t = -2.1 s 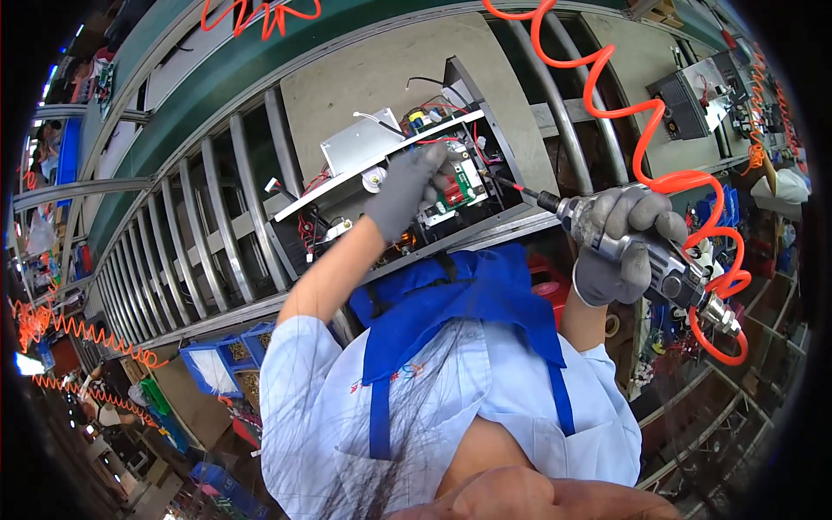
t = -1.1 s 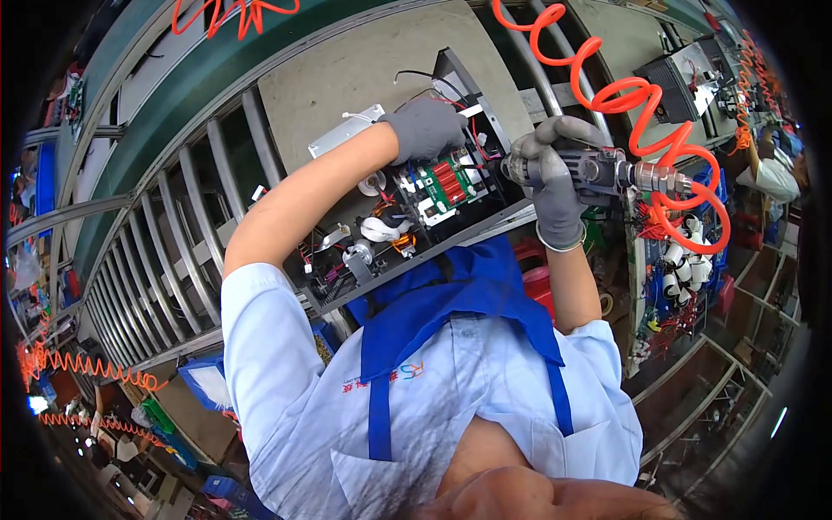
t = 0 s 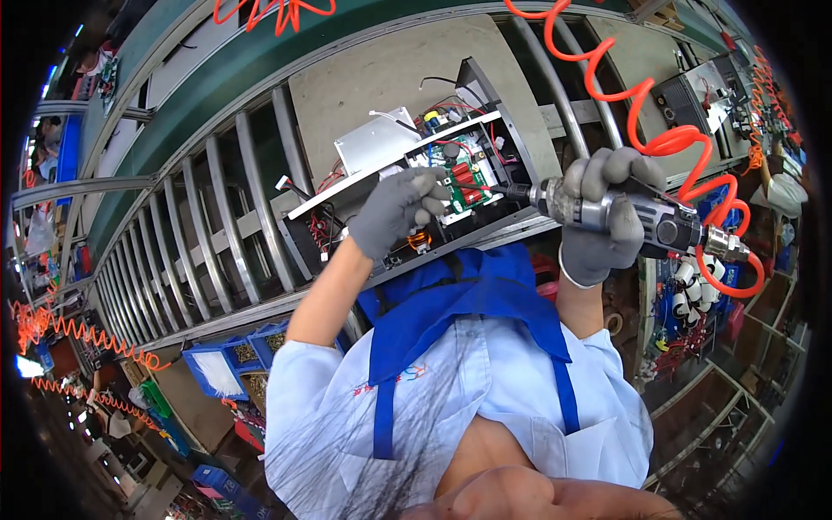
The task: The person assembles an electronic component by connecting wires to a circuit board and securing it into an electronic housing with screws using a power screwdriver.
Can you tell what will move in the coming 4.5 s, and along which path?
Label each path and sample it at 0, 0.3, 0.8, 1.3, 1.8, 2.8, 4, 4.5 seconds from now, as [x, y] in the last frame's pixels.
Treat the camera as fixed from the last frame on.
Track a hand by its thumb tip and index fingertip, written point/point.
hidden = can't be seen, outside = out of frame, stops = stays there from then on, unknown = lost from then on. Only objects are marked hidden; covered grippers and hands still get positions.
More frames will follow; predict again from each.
pneumatic screwdriver with orange coiled hose: [630, 216] [621, 225] [619, 230] [630, 227] [601, 203] [491, 162] [599, 197] [532, 154]
left hand: [428, 182]/[444, 181] [431, 198]/[448, 190] [431, 190]/[451, 197] [443, 190]/[442, 181] [430, 183]/[428, 174] [431, 170]/[432, 168] [415, 178]/[444, 183] [407, 192]/[396, 145]
right hand: [623, 212]/[647, 157] [605, 224]/[628, 167] [595, 233]/[616, 170] [612, 223]/[635, 171] [557, 188]/[582, 150] [445, 165]/[444, 140] [572, 190]/[588, 131] [487, 147]/[499, 114]

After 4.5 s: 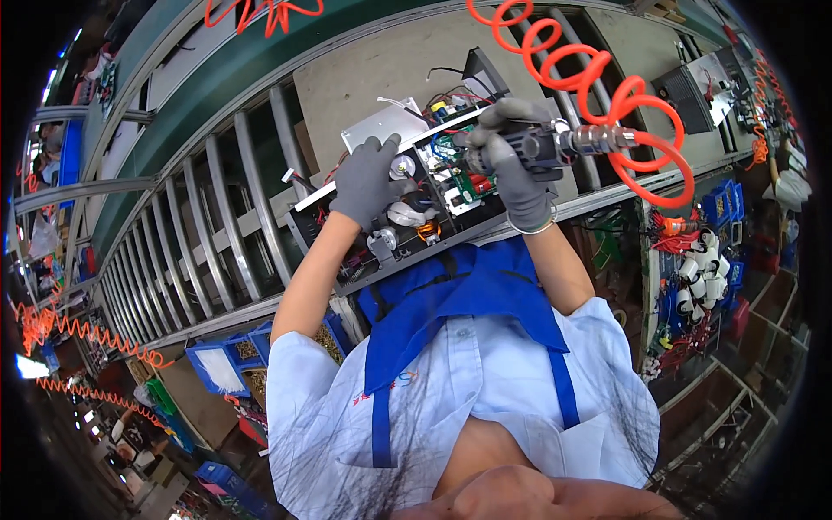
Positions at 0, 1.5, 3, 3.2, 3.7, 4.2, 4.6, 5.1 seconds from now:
pneumatic screwdriver with orange coiled hose: [533, 146] [609, 220] [559, 202] [563, 204] [522, 221] [468, 207] [595, 220] [643, 196]
left hand: [407, 186]/[396, 139] [419, 203]/[438, 206] [432, 209]/[428, 200] [433, 207]/[428, 203] [437, 206]/[430, 203] [446, 205]/[441, 192] [437, 205]/[435, 201] [415, 204]/[389, 188]
right hand: [487, 138]/[498, 105] [589, 218]/[600, 150] [517, 191]/[529, 160] [521, 195]/[535, 162] [475, 205]/[482, 184] [432, 206]/[429, 189] [517, 222]/[525, 165] [624, 186]/[630, 178]

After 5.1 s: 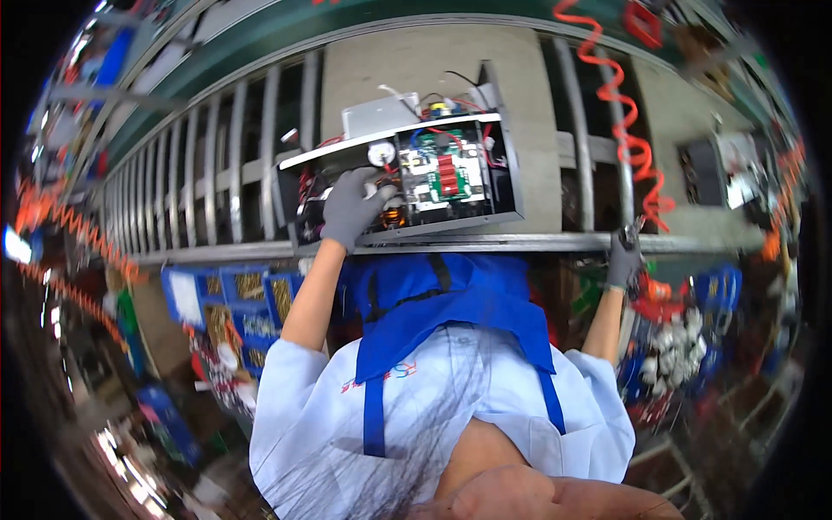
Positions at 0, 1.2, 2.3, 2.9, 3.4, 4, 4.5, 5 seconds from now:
black metal electronic housing: [400, 172] [400, 172] [400, 172] [293, 157] [221, 189] [195, 203] [184, 210] [184, 210]
black metal electronic housing: [722, 172] [722, 172] [722, 172] [722, 172] [722, 172] [783, 218] [784, 206] [713, 145]
grey-green pallet board: [422, 71] [409, 71] [402, 98] [230, 147] stops
grey-green pallet board: [682, 136] [682, 136] [682, 136] [682, 136] [682, 136] [682, 136] [690, 161] [549, 151]
left hand: [389, 193]/[370, 173] [353, 247]/[366, 261] [393, 309]/[383, 297] [315, 198]/[274, 201] [615, 149]/[634, 132] [710, 185]/[728, 180] [668, 178]/[687, 168] [519, 191]/[525, 131]
right hand: [614, 231]/[622, 226] [524, 190]/[529, 165] [457, 181]/[455, 158] [549, 204]/[542, 199] [621, 251]/[615, 242] [622, 217]/[624, 207] [676, 197]/[694, 195] [681, 195]/[693, 189]

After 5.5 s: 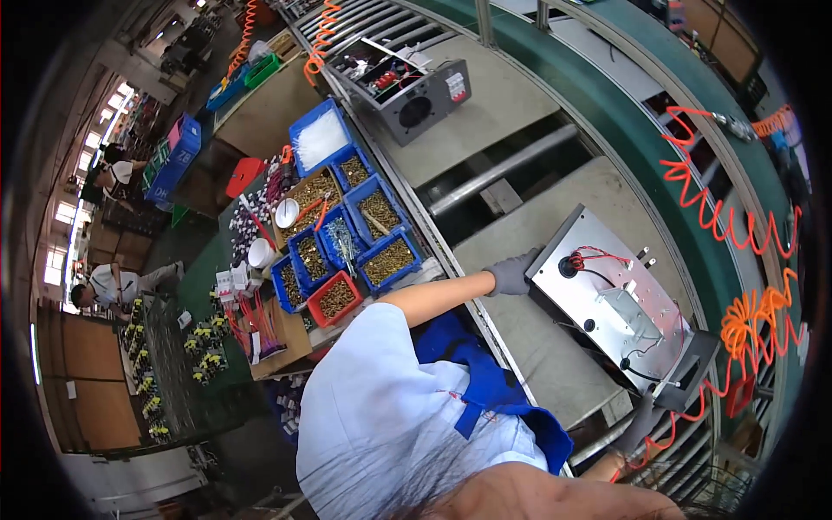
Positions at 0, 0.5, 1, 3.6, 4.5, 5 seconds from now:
black metal electronic housing: [400, 88] [400, 88] [400, 88] [429, 110] [438, 103] [438, 103]
black metal electronic housing: [618, 305] [609, 283] [578, 311] [539, 357] [567, 293] [563, 294]
grey-green pallet board: [572, 286] [572, 286] [572, 286] [572, 286] [572, 286] [583, 250]
left hand: [534, 290]/[539, 245] [523, 259]/[523, 230] [461, 252]/[473, 232] [478, 113]/[464, 108] [547, 240]/[565, 225] [499, 202]/[495, 209]
right hand: [651, 395]/[667, 388] [658, 366]/[672, 358] [626, 409]/[634, 399] [675, 404]/[681, 415] [646, 371]/[645, 366] [662, 358]/[662, 349]

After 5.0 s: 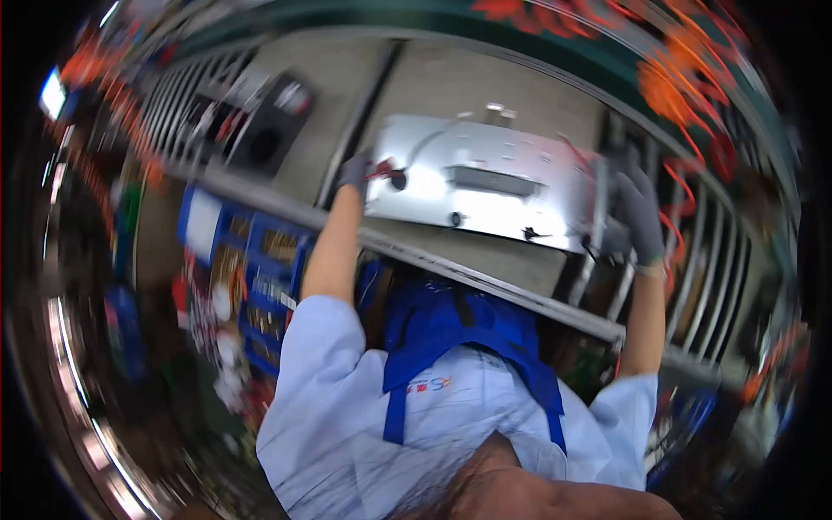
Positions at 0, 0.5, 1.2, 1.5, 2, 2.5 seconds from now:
grey-green pallet board: [474, 130] [457, 140] stops
white cylindrical capacitor: hidden hidden hidden [629, 465] [631, 430] [603, 405]
left hand: [368, 149]/[371, 157] [406, 281]/[410, 273] [489, 310]/[490, 303] [552, 362]/[556, 350] [584, 403]/[588, 397] [569, 399]/[574, 396]
right hand: [622, 180]/[616, 171] [612, 194]/[614, 170] [601, 427]/[610, 433] [624, 451]/[641, 459] [616, 432]/[636, 444] [592, 407]/[613, 412]

